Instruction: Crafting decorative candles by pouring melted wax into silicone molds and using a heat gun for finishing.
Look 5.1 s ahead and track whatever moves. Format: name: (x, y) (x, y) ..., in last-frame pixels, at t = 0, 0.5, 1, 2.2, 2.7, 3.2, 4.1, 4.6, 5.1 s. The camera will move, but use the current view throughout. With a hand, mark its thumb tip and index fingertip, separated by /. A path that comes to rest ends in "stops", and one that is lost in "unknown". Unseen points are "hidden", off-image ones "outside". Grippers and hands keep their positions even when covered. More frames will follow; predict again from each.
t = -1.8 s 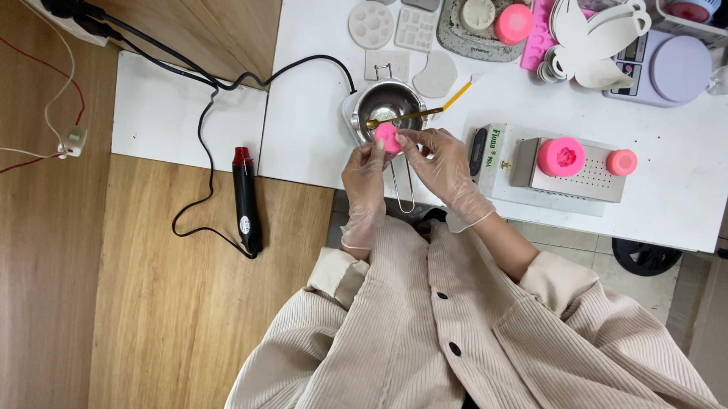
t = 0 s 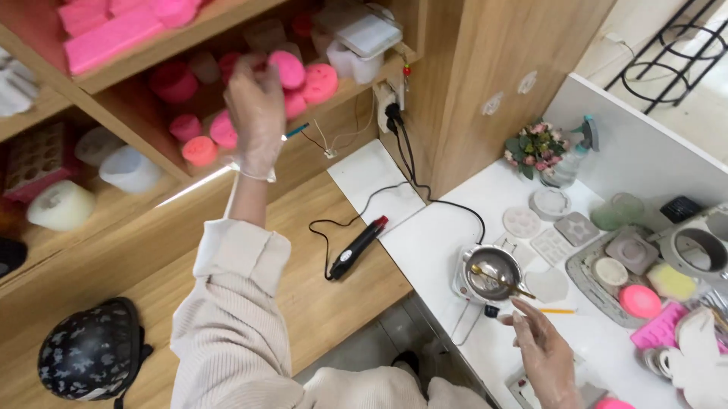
black heat gun with red nozzle: (357, 247) (357, 247) (357, 247) (357, 247) (357, 247) (357, 247) (339, 190) (331, 184) (355, 190)
small gold spoon: (502, 282) (502, 282) (502, 282) (472, 231) (482, 234) (490, 227) (481, 232) (486, 232) (511, 243)
steel melting pot with wire handle: (493, 273) (493, 273) (493, 273) (466, 232) (468, 232) (469, 232) (465, 239) stops
right hand: (518, 321)/(513, 306) (489, 310)/(480, 307) (481, 280)/(467, 278) (501, 233)/(502, 234) (497, 231)/(493, 232) (493, 225)/(489, 229) (503, 231)/(493, 232) (509, 233)/(499, 233) (530, 249)/(516, 245)

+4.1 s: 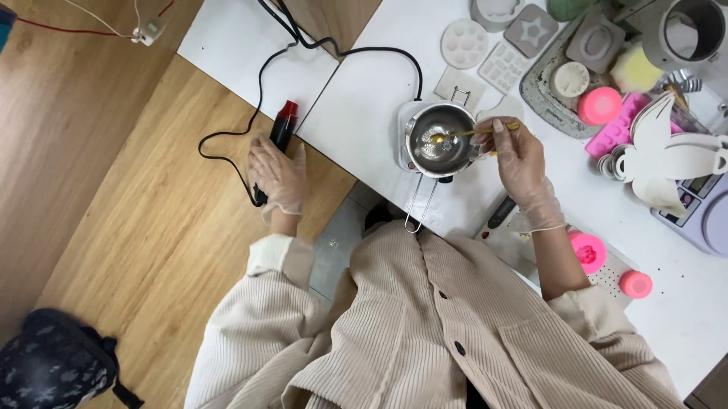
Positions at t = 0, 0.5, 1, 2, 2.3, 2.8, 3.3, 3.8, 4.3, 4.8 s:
black heat gun with red nozzle: (276, 145) (264, 139) (260, 148) (418, 83) (415, 85) (420, 89) (423, 86) stops
small gold spoon: (473, 132) (480, 130) (502, 137) (486, 138) stops
left hand: (305, 144)/(258, 131) (258, 156)/(263, 162) (191, 134)/(230, 134) (432, 49)/(413, 27) (430, 58)/(413, 32) (436, 63)/(420, 35) (441, 63)/(425, 32) (445, 65)/(431, 34) stops
right hand: (498, 121)/(484, 124) (506, 122)/(490, 124) (532, 135)/(513, 133) (517, 137)/(497, 135) (515, 137)/(496, 136) (515, 139)/(495, 137) stops

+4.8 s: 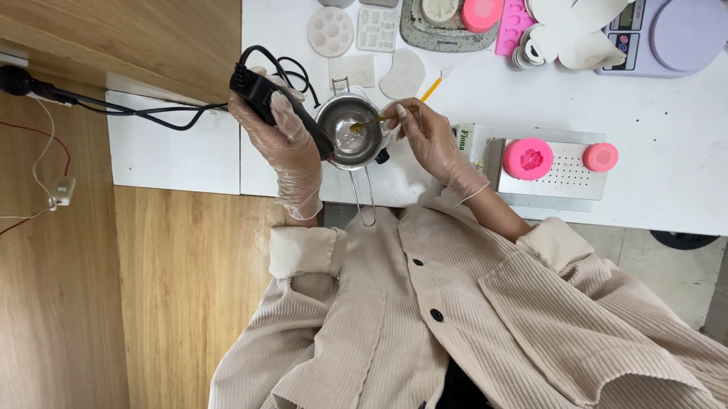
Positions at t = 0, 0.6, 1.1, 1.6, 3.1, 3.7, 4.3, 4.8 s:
black heat gun with red nozzle: (284, 112) (287, 113) (286, 116) (283, 114) (298, 126) stops
left hand: (274, 96)/(249, 78) (271, 102)/(248, 85) (270, 105)/(244, 88) (269, 104)/(243, 88) (280, 122)/(256, 106) (283, 125)/(260, 111) (284, 123)/(264, 110) (285, 120)/(265, 108)

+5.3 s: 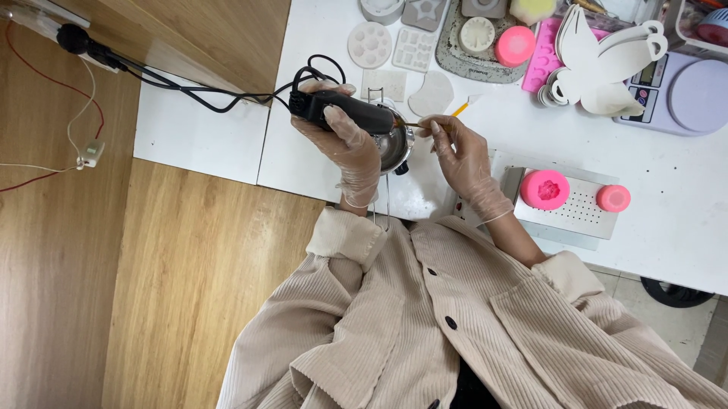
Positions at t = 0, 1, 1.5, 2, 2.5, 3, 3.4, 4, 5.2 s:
black heat gun with red nozzle: (344, 112) (348, 112) (337, 118) (336, 117) (331, 117) (337, 117) (339, 117) (327, 114) (518, 92)
small gold spoon: (424, 126) (432, 117) (428, 114) (425, 112) (430, 112) (441, 104) (456, 110) (415, 130) (362, 134)
left hand: (331, 105)/(314, 92) (340, 102)/(317, 90) (327, 112)/(296, 100) (324, 110)/(305, 98) (324, 106)/(305, 91) (325, 104)/(309, 91) (327, 105)/(311, 92) (319, 107)/(297, 95) (406, 169)/(363, 139)
right hand: (433, 126)/(425, 122) (446, 120)/(438, 115) (451, 101)/(438, 112) (456, 101)/(438, 112) (464, 101)/(443, 113) (479, 101)/(461, 108) (485, 112)/(466, 116) (437, 135)/(431, 132) (528, 84)/(537, 83)

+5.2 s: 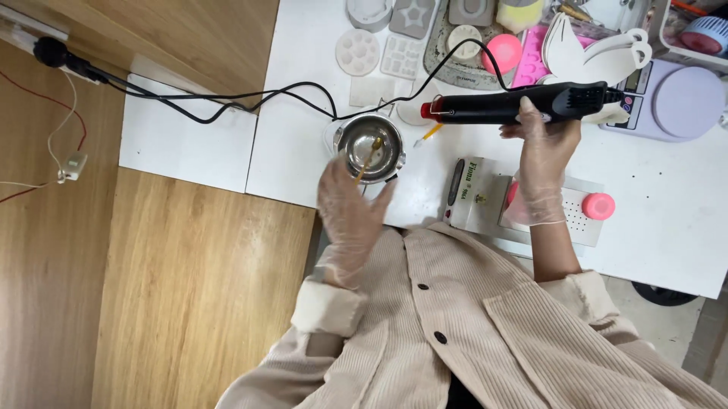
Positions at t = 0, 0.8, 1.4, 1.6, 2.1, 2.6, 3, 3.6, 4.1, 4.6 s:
black heat gun with red nozzle: (512, 106) (489, 106) (479, 134) (475, 136) (489, 127) (468, 110) (489, 123) stops
steel melting pot with wire handle: (371, 149) (365, 157) (353, 142) (354, 142) (361, 148) stops
left hand: (398, 184)/(353, 154) (365, 219)/(361, 232) (363, 204)/(362, 221) (364, 204)/(364, 222) (370, 208)/(369, 224) (373, 209)/(372, 223) stops
right hand: (522, 99)/(531, 97) (498, 102)/(508, 98) (518, 124)/(507, 132) (514, 125)/(502, 133) (517, 119)/(515, 117) (464, 111)/(482, 98) (511, 110)/(518, 106) stops

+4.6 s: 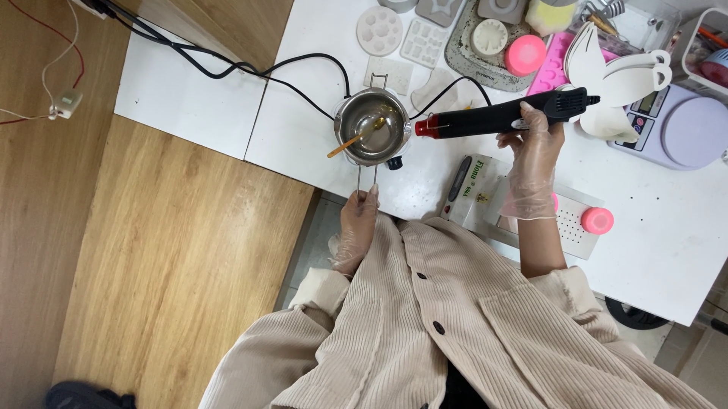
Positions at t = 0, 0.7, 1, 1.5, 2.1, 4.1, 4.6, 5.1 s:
black heat gun with red nozzle: (500, 117) (498, 117) (499, 114) outside (219, 132) hidden (671, 116) (681, 169)
steel melting pot with wire handle: (373, 126) (374, 127) (374, 128) (381, 130) (384, 120) (372, 130) (398, 106) (402, 102)
left hand: (376, 190)/(376, 204) (377, 190)/(376, 204) (379, 191)/(377, 206) (385, 193)/(382, 206) (373, 197)/(339, 184) (420, 192)/(430, 194) (407, 178)/(419, 182) (409, 175)/(417, 177)
right hand: (528, 106)/(530, 106) (527, 107)/(526, 106) (528, 104)/(527, 105) outside (231, 95)/(224, 84) unknown

